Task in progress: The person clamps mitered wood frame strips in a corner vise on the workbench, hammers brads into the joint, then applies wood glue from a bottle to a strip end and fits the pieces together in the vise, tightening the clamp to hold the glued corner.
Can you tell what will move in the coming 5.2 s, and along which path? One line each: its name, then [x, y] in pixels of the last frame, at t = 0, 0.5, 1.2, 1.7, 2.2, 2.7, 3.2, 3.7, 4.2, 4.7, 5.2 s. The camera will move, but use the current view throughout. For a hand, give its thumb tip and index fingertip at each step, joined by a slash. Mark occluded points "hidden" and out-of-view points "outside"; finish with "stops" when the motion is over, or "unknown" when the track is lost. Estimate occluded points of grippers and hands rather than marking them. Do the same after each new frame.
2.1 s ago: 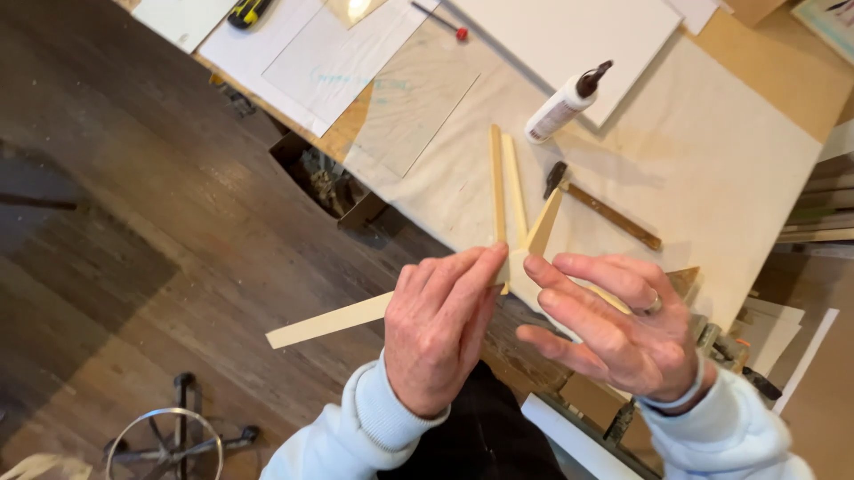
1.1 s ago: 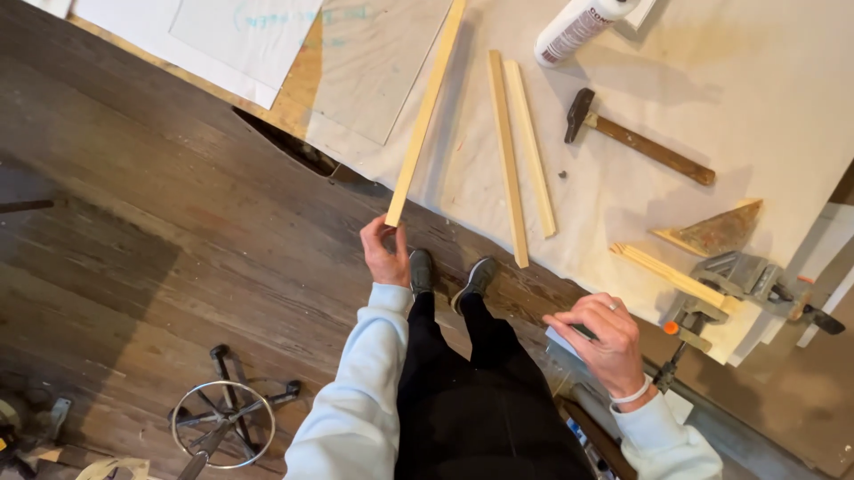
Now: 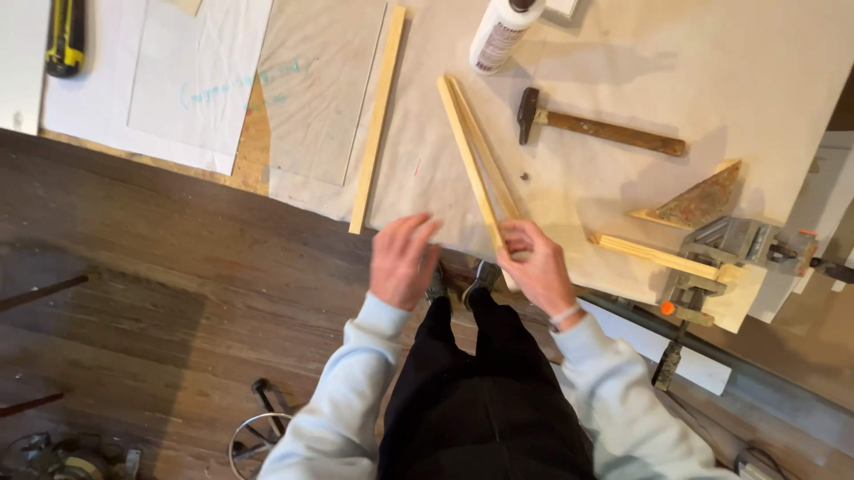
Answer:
long mitered wooden strip: [478, 183] [448, 203] [401, 233] [461, 224] [459, 211] [498, 175] [510, 147] [516, 150] [458, 162] [322, 264] [279, 287]
short mitered wooden strip: [488, 155] [488, 155] [530, 191] [490, 217] [486, 207] [481, 209] [489, 200] [491, 204] [453, 205] [346, 275] [319, 287]
white glue bottle with brown nozzle: [504, 29] [504, 29] [504, 29] [504, 29] [504, 29] [504, 29] [504, 29] [504, 29] [504, 29] [484, 30] outside
left hand: [431, 243]/[426, 216] [456, 178]/[403, 138] [417, 218]/[416, 167] [458, 229]/[475, 162] [459, 219]/[483, 150] [525, 193]/[537, 135] [533, 194]/[545, 135] [535, 193]/[546, 136] [505, 183]/[511, 117] [396, 234]/[391, 181] [376, 248]/[373, 192]
right hand: [499, 248]/[505, 226] [474, 294]/[468, 266] [596, 219]/[603, 202] [558, 174]/[552, 152] [538, 156]/[542, 143] [556, 151]/[562, 126] [563, 152]/[570, 131] [561, 149]/[577, 115] [573, 133]/[595, 124] [516, 22]/[472, 16] outside

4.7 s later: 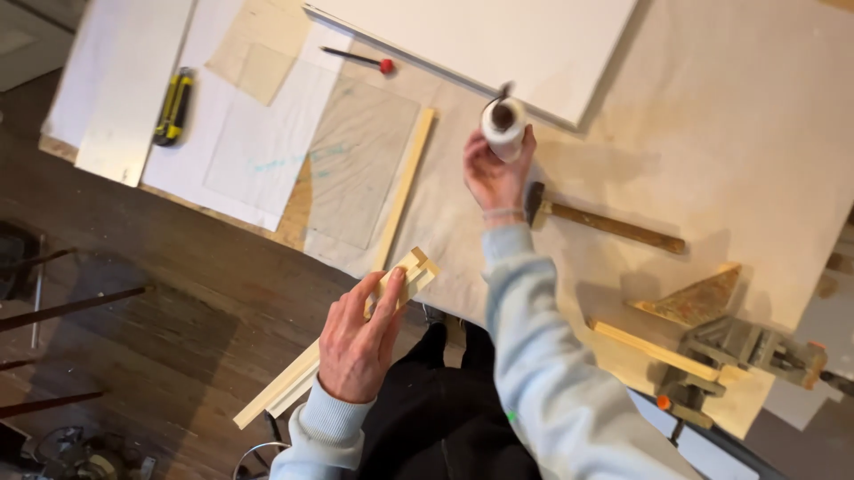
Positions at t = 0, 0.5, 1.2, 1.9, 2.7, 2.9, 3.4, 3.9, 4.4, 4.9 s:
long mitered wooden strip: [330, 337] [304, 343] [322, 344] [335, 359] [338, 358] [338, 357] [335, 363] [326, 364] [307, 356] [297, 357]
short mitered wooden strip: [352, 340] [328, 347] [345, 352] [360, 369] [363, 369] [363, 368] [362, 373] [350, 373] [327, 364] [315, 366]
white glue bottle with brown nozzle: [503, 129] [799, 153] [710, 200] [684, 201] [690, 201] [690, 199] [683, 189] [660, 110] [525, 132] [522, 117]
left hand: [400, 308]/[398, 267] [382, 317]/[382, 275] [410, 324]/[416, 288] [427, 349]/[442, 309] [429, 351]/[449, 311] [430, 352]/[450, 311] [420, 353]/[451, 317] [408, 360]/[428, 318] [384, 351]/[383, 305] [369, 356]/[365, 309]
right hand: [532, 125]/[494, 118] outside/[815, 159] [780, 207]/[696, 158] [719, 202]/[652, 164] [719, 205]/[650, 173] [716, 204]/[650, 172] [703, 195]/[643, 165] [719, 76]/[659, 53] [501, 163]/[502, 115] [491, 147]/[493, 141]

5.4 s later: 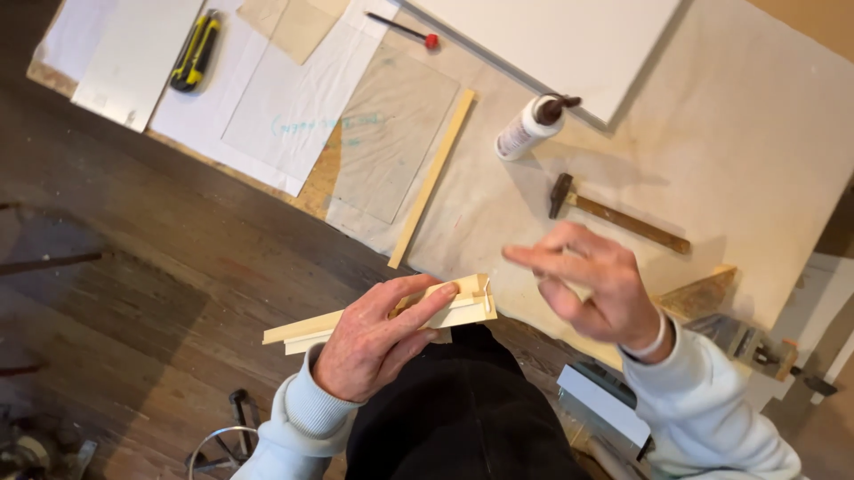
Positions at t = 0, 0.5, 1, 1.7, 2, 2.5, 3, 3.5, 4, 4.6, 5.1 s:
long mitered wooden strip: [374, 311] [413, 321] [414, 330] [421, 331] [422, 331] [410, 331] [392, 336] [398, 336] [418, 341] [422, 349] [426, 350]
short mitered wooden strip: [390, 328] [426, 343] [430, 352] [434, 354] [435, 355] [427, 352] [415, 353] [421, 354] [435, 365] [437, 372] [440, 374]
left hand: [428, 332]/[449, 283] [467, 361]/[500, 314] [472, 367]/[509, 322] [477, 374]/[514, 325] [477, 370]/[515, 324] [478, 368]/[516, 319] [471, 351]/[505, 306] [467, 356]/[504, 308] [476, 376]/[517, 325] [479, 387]/[517, 332] [480, 390]/[521, 339]
right hand: [544, 273]/[511, 251] [589, 351]/[551, 338] [597, 334]/[559, 315] [619, 366]/[580, 356] [629, 400]/[581, 375] [613, 367]/[576, 343] [589, 396]/[554, 326] [600, 399]/[558, 320] [630, 413]/[564, 331] [644, 415]/[575, 343] [661, 397]/[579, 327]

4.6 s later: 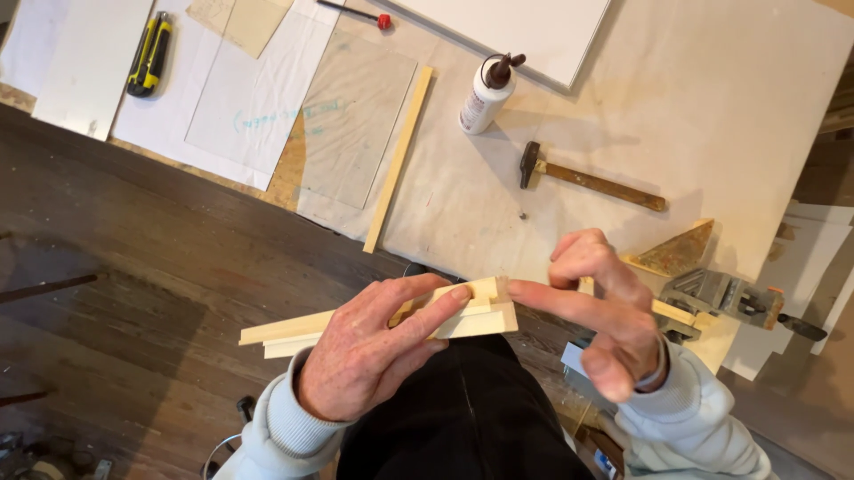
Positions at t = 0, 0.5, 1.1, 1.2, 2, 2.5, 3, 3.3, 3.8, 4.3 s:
long mitered wooden strip: [374, 312] [378, 312] [377, 309] [378, 311] [357, 316] [387, 312] [384, 306] [387, 304] [425, 284] [677, 313]
short mitered wooden strip: [390, 333] [394, 335] [393, 331] [394, 333] [382, 334] [403, 332] [399, 328] [406, 326] [461, 317] [695, 350]
left hand: [437, 346]/[463, 286] [438, 350]/[468, 292] [435, 346]/[464, 288] [440, 346]/[468, 290] [438, 325]/[460, 270] [439, 341]/[462, 282] [434, 339]/[458, 274] [441, 337]/[468, 274] [528, 362]/[583, 343] [650, 424]/[705, 433]
right hand: [587, 352]/[523, 291] [601, 332]/[528, 276] [667, 414]/[542, 325] [656, 397]/[536, 314] [545, 381]/[504, 285] [603, 349]/[516, 270] [638, 335]/[534, 265] [611, 381]/[529, 283] [584, 297]/[591, 216] [677, 338]/[676, 265]

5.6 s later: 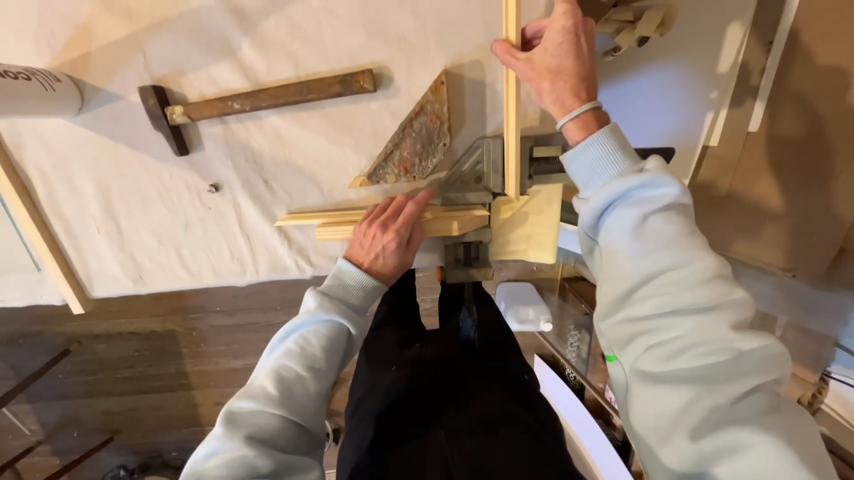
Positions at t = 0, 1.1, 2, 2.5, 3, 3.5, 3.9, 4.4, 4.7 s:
long mitered wooden strip: [512, 73] [496, 82] [491, 88] [491, 91] [494, 91] [501, 93] stops
mottled triangular plate: [414, 143] [465, 162] [469, 168] [468, 167] [464, 170] [457, 185] [456, 188] [454, 188] [475, 168]
left hand: [420, 224]/[430, 190] [444, 170]/[455, 124] [455, 173]/[465, 133] [456, 171]/[463, 133] [381, 230]/[393, 201] [379, 246]/[390, 205] [376, 244]/[393, 205] [378, 244]/[397, 206] [378, 249]/[397, 229]
right hand: [497, 41]/[538, 6] [498, 96]/[540, 23] [502, 82]/[534, 27] [501, 85]/[531, 33] [504, 95]/[530, 44] [471, 216]/[431, 147] [472, 218]/[430, 157] [468, 220]/[430, 155] [561, 211]/[569, 179]

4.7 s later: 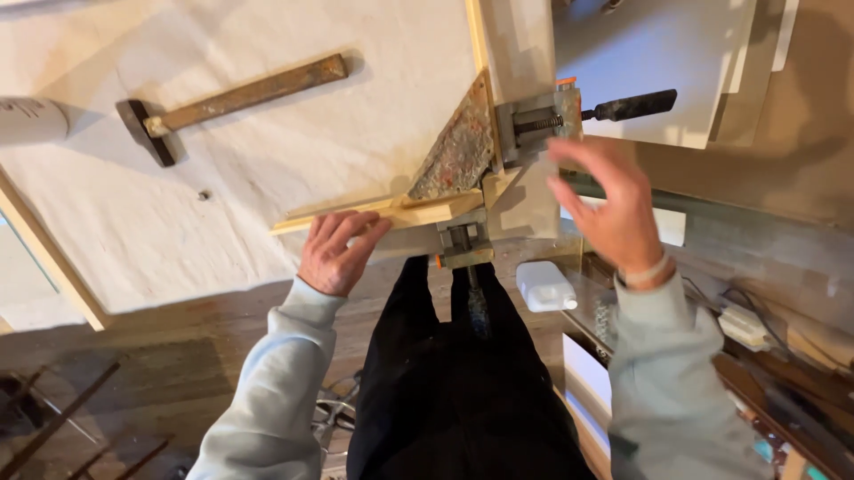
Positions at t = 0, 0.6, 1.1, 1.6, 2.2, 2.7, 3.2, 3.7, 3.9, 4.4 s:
short mitered wooden strip: [399, 217] [426, 211] [428, 214] [434, 210] [433, 209] [428, 211] stops
mottled triangular plate: [460, 151] [460, 151] [460, 151] [460, 151] [455, 142] [453, 142] [455, 139] [457, 139] [459, 136] [464, 133]
left hand: [368, 241]/[384, 219] [400, 237]/[424, 213] [374, 210]/[387, 196] [457, 230]/[477, 204] [455, 226]/[472, 205] [451, 224]/[467, 205] [452, 224]/[470, 203] [455, 223]/[472, 204] [457, 223]/[472, 204] [483, 219]/[491, 171]
right hand: [550, 180]/[554, 144] [485, 208]/[516, 192] [487, 202]/[519, 188] [501, 220]/[523, 208] [470, 320]/[478, 302] [460, 325]/[474, 306] [463, 324]/[479, 298] [480, 307]/[452, 313] [481, 303]/[454, 314] [538, 242]/[535, 239]

